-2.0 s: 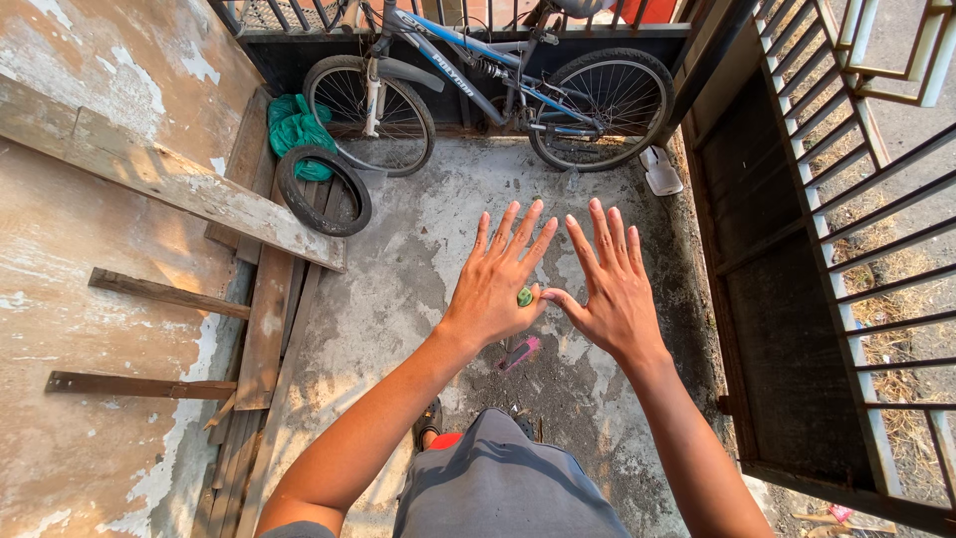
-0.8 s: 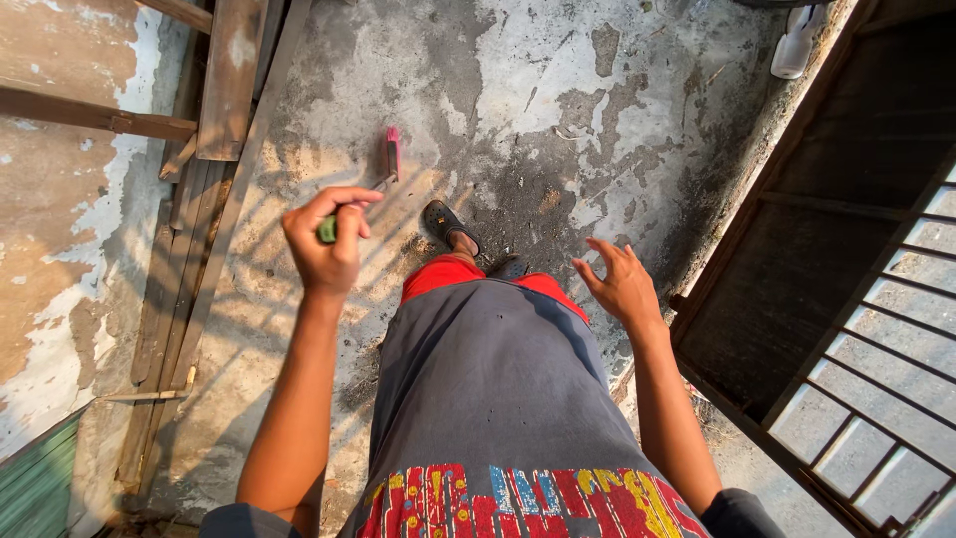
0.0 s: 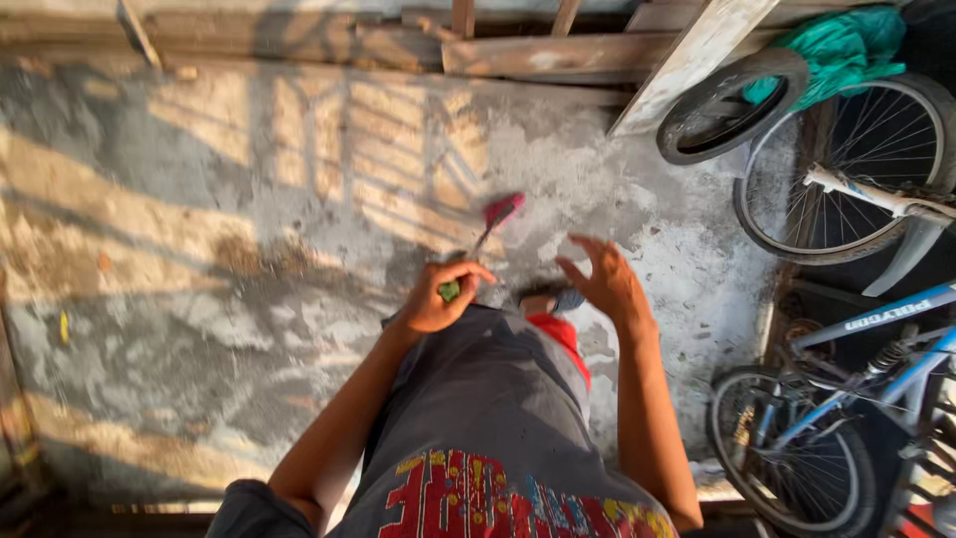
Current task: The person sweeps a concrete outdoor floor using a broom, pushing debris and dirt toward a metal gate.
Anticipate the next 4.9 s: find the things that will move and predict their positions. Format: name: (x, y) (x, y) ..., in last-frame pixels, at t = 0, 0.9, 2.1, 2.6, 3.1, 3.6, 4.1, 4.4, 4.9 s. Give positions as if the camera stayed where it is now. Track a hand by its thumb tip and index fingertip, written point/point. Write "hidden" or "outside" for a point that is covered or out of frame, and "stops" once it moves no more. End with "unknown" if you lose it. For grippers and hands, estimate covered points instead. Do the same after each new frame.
pink broom with green-tipped handle: (480, 244) (546, 304) (309, 293) (163, 288) (48, 239) (112, 344) (78, 453) (58, 444) (113, 515)
left hand: (481, 277)/(492, 279) (626, 348)/(626, 358) (377, 389)/(397, 390) (169, 351)/(205, 359) outside/(27, 289) (64, 360)/(93, 373) (25, 493)/(52, 498) (22, 504)/(42, 504) (73, 536)/outside
right hand: (561, 262)/(574, 234) (570, 323)/(549, 314) (367, 280)/(373, 262) (243, 281)/(251, 263) (152, 241)/(156, 223) (193, 349)/(204, 339) (162, 448)/(175, 432) (146, 427)/(153, 413) (189, 494)/(192, 480)

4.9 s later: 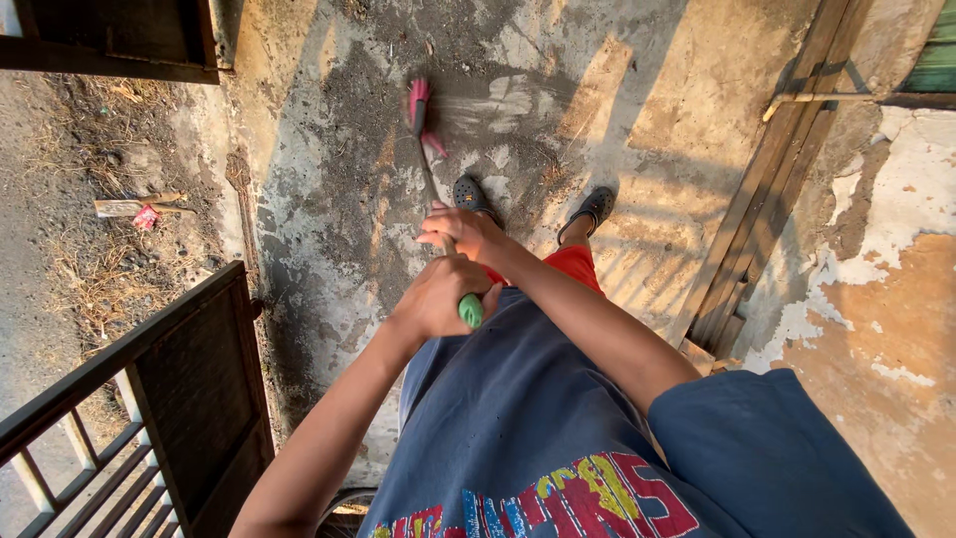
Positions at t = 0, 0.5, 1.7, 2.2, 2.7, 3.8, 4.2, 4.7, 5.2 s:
pink broom with green-tipped handle: (435, 197) (375, 178) (314, 163) (387, 97) (431, 28) (496, 380) (526, 449) (473, 479) (378, 498)
left hand: (492, 289)/(475, 297) (436, 264)/(420, 277) (398, 278)/(384, 300) (454, 118)/(456, 135) outside (478, 456)/(501, 416) (551, 487)/(553, 458) (469, 523)/(498, 509) outside/(367, 516)
right hand: (425, 241)/(437, 236) (391, 224)/(380, 227) (354, 236)/(351, 236) (416, 145)/(405, 136) (479, 62)/(469, 53) (465, 312)/(444, 322) (511, 374)/(503, 383) (471, 404)/(469, 412) (380, 433)/(385, 439)

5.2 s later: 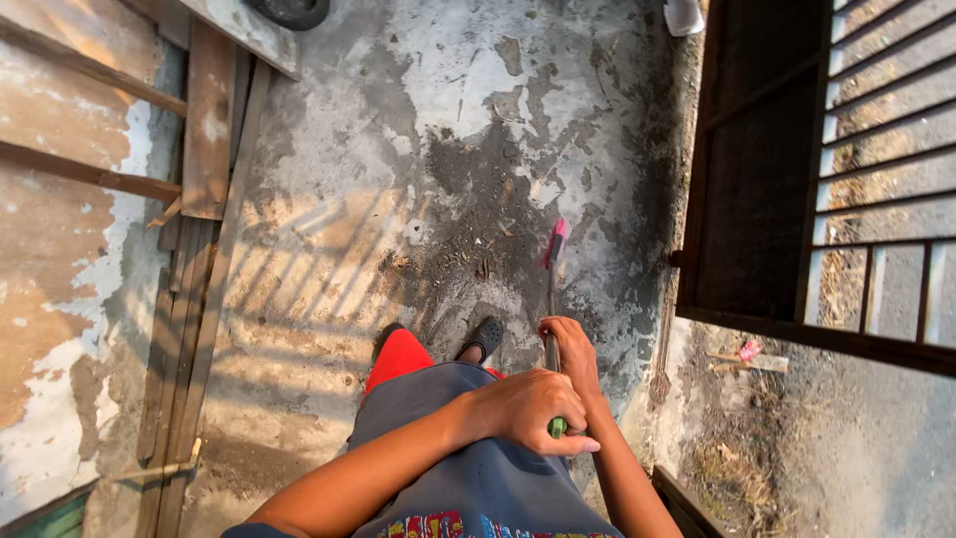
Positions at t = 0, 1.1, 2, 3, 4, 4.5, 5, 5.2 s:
pink broom with green-tipped handle: (551, 321) (452, 253) (371, 234) (528, 261) outside outside (349, 498) (399, 405)
left hand: (586, 453)/(549, 439) (430, 305)/(417, 308) (385, 300)/(369, 307) (554, 316)/(538, 331) outside (385, 537)/outside (458, 437)/(443, 438) (505, 417)/(485, 420)
right hand: (545, 341)/(542, 329) (431, 294)/(443, 265) (369, 279)/(373, 255) (601, 366)/(601, 351) (505, 472)/(497, 460) (543, 424)/(533, 411) (538, 378)/(527, 365) (499, 376)/(461, 340)

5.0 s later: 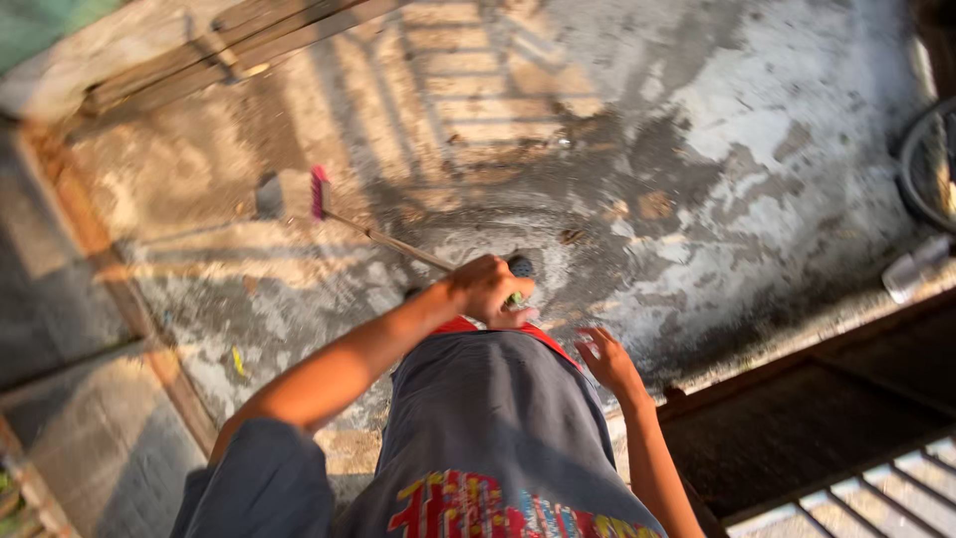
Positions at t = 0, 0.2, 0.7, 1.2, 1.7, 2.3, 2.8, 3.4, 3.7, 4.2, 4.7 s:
pink broom with green-tipped handle: (406, 250) (555, 246) (686, 151) (609, 53) outside (717, 44) (762, 45) (872, 10) (858, 160) (840, 11) outside
left hand: (528, 313)/(511, 300) (624, 350)/(599, 332) (691, 211)/(659, 212) (623, 68)/(590, 73) outside (699, 48)/(669, 31) (808, 48)/(776, 50) (951, 35)/(928, 14) (900, 140)/(878, 123) (913, 10)/(888, 2) outside
right hand: (576, 344)/(577, 327) (575, 312)/(585, 259) (638, 188)/(651, 173) (557, 86)/(560, 89) (530, 22)/(532, 25) (631, 88)/(638, 81) (670, 78)/(678, 70) (769, 44)/(771, 48) (768, 174)/(779, 174) (742, 50)/(741, 44) outside/(799, 1)

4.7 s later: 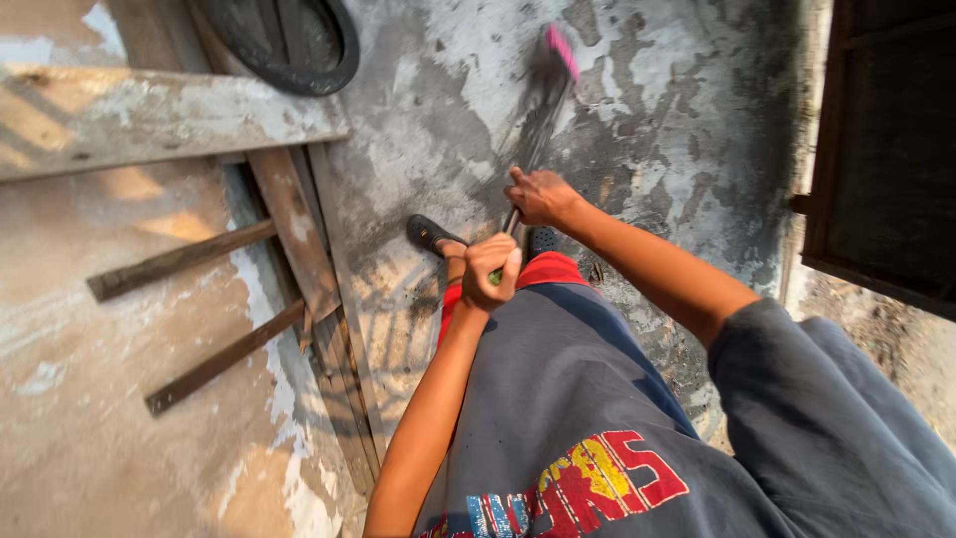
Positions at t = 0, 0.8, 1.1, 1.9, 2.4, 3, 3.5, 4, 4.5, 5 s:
pink broom with green-tipped handle: (529, 167) (271, 205) (252, 116) (406, 136) (612, 298) (635, 471) outside outside outside outside
left hand: (521, 249)/(511, 263) (375, 214)/(356, 214) (358, 52)/(346, 83) (414, 44)/(443, 87) outside/(882, 435) outside outside outside outside outside
right hand: (513, 210)/(513, 198) (324, 222)/(328, 223) (339, 161)/(333, 155) (430, 115)/(418, 123) (505, 217)/(492, 216) (537, 372)/(527, 372) (670, 516)/(671, 510) outside outside outside

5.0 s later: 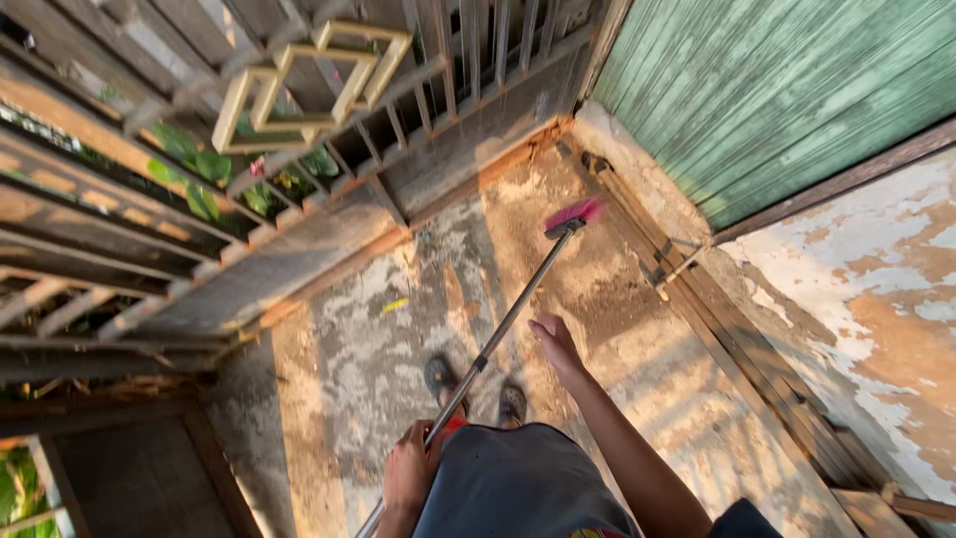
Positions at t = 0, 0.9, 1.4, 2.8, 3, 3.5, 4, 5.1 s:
pink broom with green-tipped handle: (481, 362) (527, 325) (554, 234) (515, 118) (531, 115) (519, 101) (529, 107) (550, 169)
left hand: (439, 426)/(429, 420) (436, 345)/(432, 334) (451, 297)/(457, 276) (472, 138)/(485, 125) (476, 136)/(492, 124) (472, 113)/(486, 103) (482, 121)/(498, 115) (511, 216)/(510, 198)
right hand: (526, 317)/(536, 307) (596, 321)/(593, 314) (590, 246)/(583, 246) (650, 203)/(643, 209) (658, 197)/(650, 203) (658, 199)/(650, 207) (662, 201)/(655, 209) (635, 183)/(629, 189)

